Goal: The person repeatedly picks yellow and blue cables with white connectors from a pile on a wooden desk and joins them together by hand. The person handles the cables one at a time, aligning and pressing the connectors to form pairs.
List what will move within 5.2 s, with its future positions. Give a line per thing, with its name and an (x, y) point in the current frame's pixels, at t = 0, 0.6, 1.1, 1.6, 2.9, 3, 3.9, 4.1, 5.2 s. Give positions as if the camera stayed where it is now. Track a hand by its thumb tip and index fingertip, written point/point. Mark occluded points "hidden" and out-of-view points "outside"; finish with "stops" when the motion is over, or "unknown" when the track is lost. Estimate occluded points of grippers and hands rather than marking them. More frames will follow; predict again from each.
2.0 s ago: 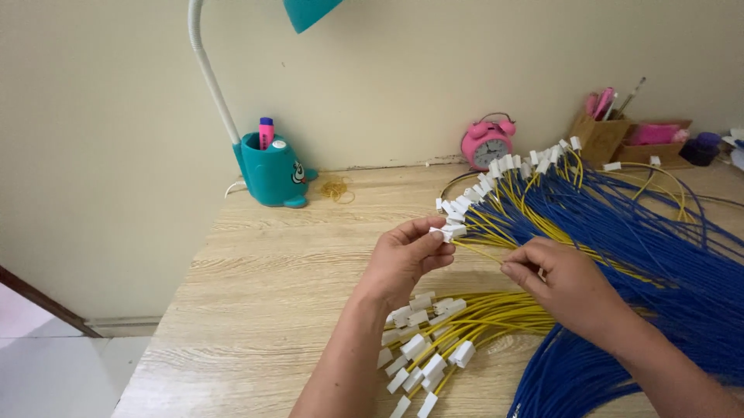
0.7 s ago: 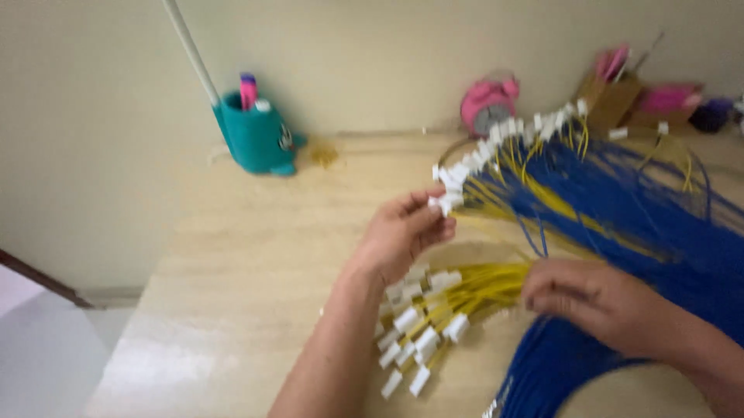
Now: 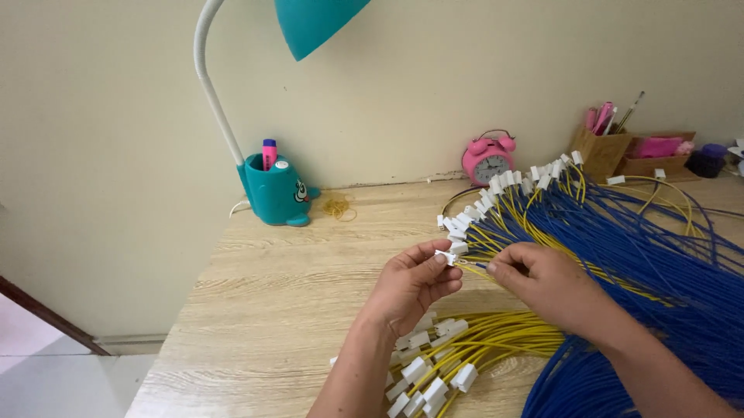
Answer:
blue cable with metal terminal: (488, 267) (500, 269) (511, 248) (485, 271) (487, 270) (487, 271) (477, 260) (486, 246) hidden
left hand: (445, 260)/(449, 247) (446, 260)/(450, 247) (444, 259)/(449, 245) (444, 260)/(447, 246) (442, 257)/(447, 244) (446, 258)/(449, 246) (449, 257)/(444, 237) (421, 257)/(416, 241) (426, 241)/(440, 248)
right hand: (491, 266)/(497, 283) (488, 272)/(485, 277) (506, 253)/(517, 249) (489, 274)/(490, 283) (496, 267)/(502, 283) (499, 264)/(502, 283) (484, 261)/(485, 264) (498, 261)/(492, 249) (495, 272)/(492, 279)

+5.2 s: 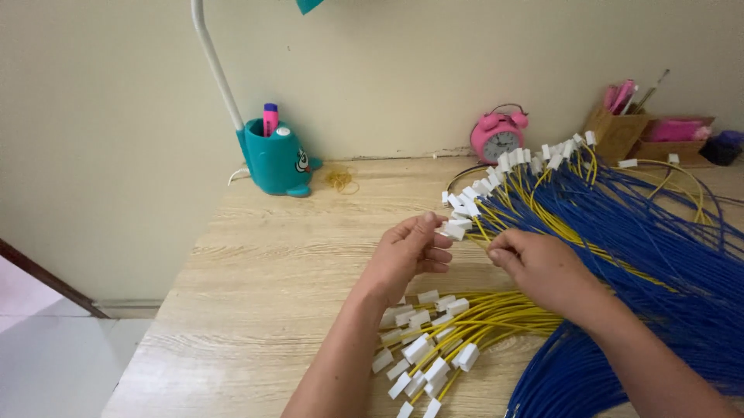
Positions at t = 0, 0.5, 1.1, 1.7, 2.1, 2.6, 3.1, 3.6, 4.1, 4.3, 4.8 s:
yellow cable with white connector: (479, 238) (494, 265) (501, 267) (490, 263) (489, 263) (485, 262) (478, 255) (477, 256) (469, 269) (462, 266) hidden
blue cable with metal terminal: hidden hidden (497, 349) (492, 237) (489, 243) (490, 248) (485, 248) (480, 248) (472, 256) (472, 260) (484, 265)
yellow cable with white connector: hidden hidden hidden hidden hidden hidden hidden hidden hidden (466, 303) (489, 257)
left hand: (431, 214)/(444, 222) (446, 228)/(450, 225) (449, 231)/(456, 224) (440, 223)/(444, 235) (442, 223)/(446, 237) (443, 225)/(444, 238) (454, 229)/(454, 241) (463, 232)/(464, 245) (413, 216)/(413, 214) (425, 220)/(425, 218) (457, 236)/(464, 234)
right hand: (499, 249)/(494, 256) (490, 355)/(480, 359) (500, 341)/(499, 349) (498, 241)/(496, 247) (498, 250)/(496, 258) (496, 252)/(500, 256) (490, 252)/(492, 257) (479, 245)/(487, 256) (481, 262)/(470, 246) (462, 303)/(464, 301) (492, 248)/(483, 258)

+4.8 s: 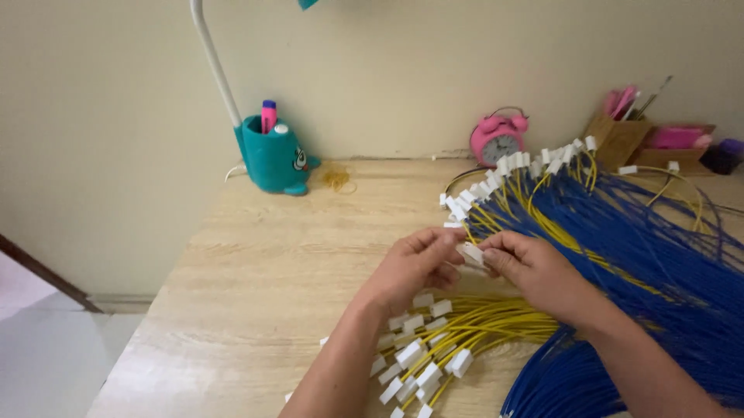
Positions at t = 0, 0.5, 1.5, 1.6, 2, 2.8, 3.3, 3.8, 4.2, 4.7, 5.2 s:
blue cable with metal terminal: (480, 268) (487, 273) (506, 275) (503, 274) (498, 272) hidden hidden hidden hidden hidden hidden
yellow cable with white connector: (486, 260) (481, 259) (488, 271) (491, 271) (487, 270) (482, 267) (473, 267) (459, 269) (461, 259) hidden hidden
blue cable with metal terminal: hidden hidden (510, 244) (497, 250) (496, 258) (487, 259) (478, 263) (465, 262) (465, 252) (470, 254) (470, 255)
yellow cable with white connector: hidden hidden hidden hidden hidden hidden hidden (461, 288) (465, 262) (474, 264) (467, 266)
left hand: (453, 238)/(461, 237) (459, 251)/(458, 246) (451, 253)/(453, 244) (451, 251)/(453, 243) (450, 252)/(454, 244) (456, 256)/(459, 249) (448, 250)/(450, 237) (440, 252)/(443, 247) (430, 250)/(439, 250) (448, 240)/(449, 247) (438, 247)/(444, 242)
right hand: (489, 252)/(479, 261) (486, 260)/(484, 254) (514, 247)/(509, 250) (502, 254)/(498, 254) (501, 262)/(497, 259) (490, 259)/(490, 266) (469, 271)/(480, 262) (464, 295)/(463, 297) (467, 285)/(469, 285) (490, 255)/(485, 257) (483, 274)/(483, 272)

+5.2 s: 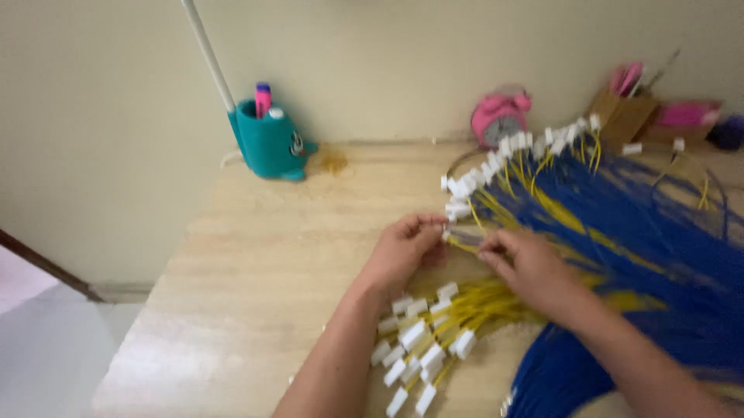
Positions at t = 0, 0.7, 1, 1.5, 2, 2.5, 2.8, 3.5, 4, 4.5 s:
blue cable with metal terminal: (471, 237) (488, 241) (487, 240) (483, 240) (477, 239) (478, 238) (478, 238) (476, 239) (478, 239) (469, 238)
blue cable with metal terminal: hidden (527, 368) (521, 322) (501, 258) (489, 248) (489, 247) (488, 247) (485, 248) (484, 245) (473, 249)
left hand: (438, 229)/(443, 224) (441, 227)/(444, 219) (440, 228)/(445, 221) (440, 231)/(444, 224) (440, 234)/(446, 227) (439, 232)/(443, 226) (439, 230)/(443, 226) (439, 233)/(443, 226) (440, 234)/(442, 227) (450, 245)/(449, 237)
right hand: (484, 255)/(484, 253) (522, 368)/(527, 372) (523, 313)/(524, 324) (507, 263)/(506, 268) (492, 253)/(495, 255) (494, 252)/(498, 256) (495, 252)/(501, 259) (492, 243)/(497, 259) (489, 250)/(493, 257) (474, 247)/(474, 255)

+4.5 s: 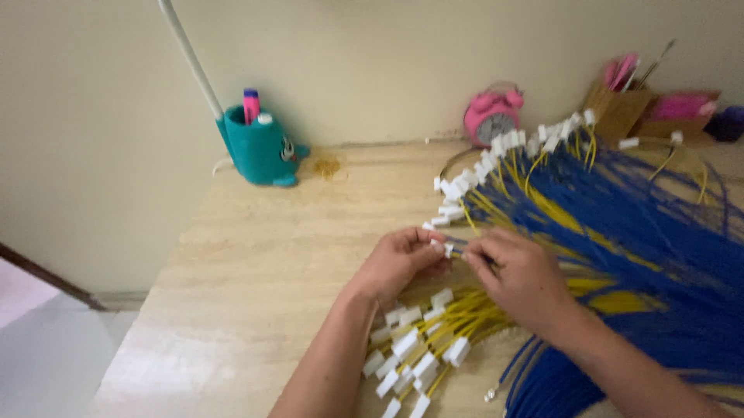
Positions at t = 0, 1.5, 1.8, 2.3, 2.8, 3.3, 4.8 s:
blue cable with metal terminal: (463, 242) (465, 235) (477, 241) (482, 245) (479, 244) (476, 244) (467, 238)
yellow cable with white connector: hidden (465, 251) (475, 257) stops
blue cable with metal terminal: (520, 354) (520, 354) (520, 354) (523, 339) (531, 339) (512, 337) (493, 244)
left hand: (443, 249)/(443, 241) (446, 243)/(446, 237) (434, 241)/(442, 237) (433, 231)/(442, 237) (439, 240)/(436, 237) (433, 242)/(444, 237) (432, 250)/(444, 244)
right hand: (467, 252)/(467, 260) (472, 251)/(468, 258) (491, 285)/(497, 288) (517, 367)/(514, 351) (548, 351)/(540, 348) (521, 336)/(526, 340) (495, 240)/(490, 248)

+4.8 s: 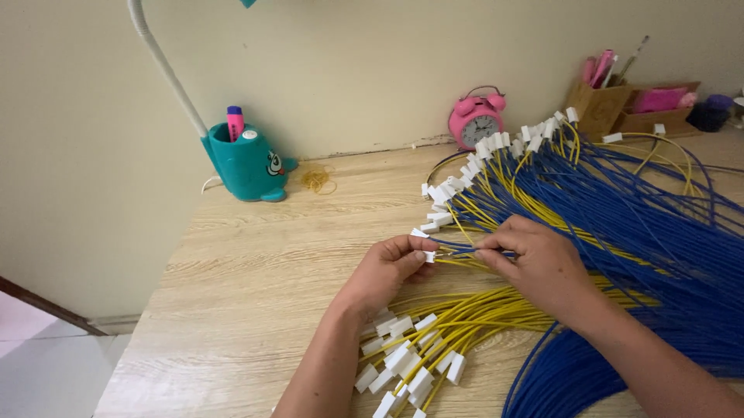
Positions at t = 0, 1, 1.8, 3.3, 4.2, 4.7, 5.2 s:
yellow cable with white connector: (465, 264) (459, 263) (461, 265) (446, 270) (448, 259) stops
blue cable with metal terminal: (477, 250) (469, 257) (476, 250) (450, 265) (451, 255) stops
yellow cable with white connector: hidden hidden hidden hidden (443, 300) (449, 264) (446, 243)
left hand: (421, 257)/(433, 249) (426, 259)/(437, 250) (422, 261)/(435, 248) (430, 271)/(440, 258) (424, 248)/(424, 241) (398, 225)/(406, 231) (403, 226)/(401, 235)
right hand: (482, 243)/(477, 251) (474, 248)/(473, 253) (476, 245)/(475, 253) (451, 266)/(468, 271) (444, 297)/(441, 294) (450, 285)/(452, 288) (468, 252)/(470, 262)

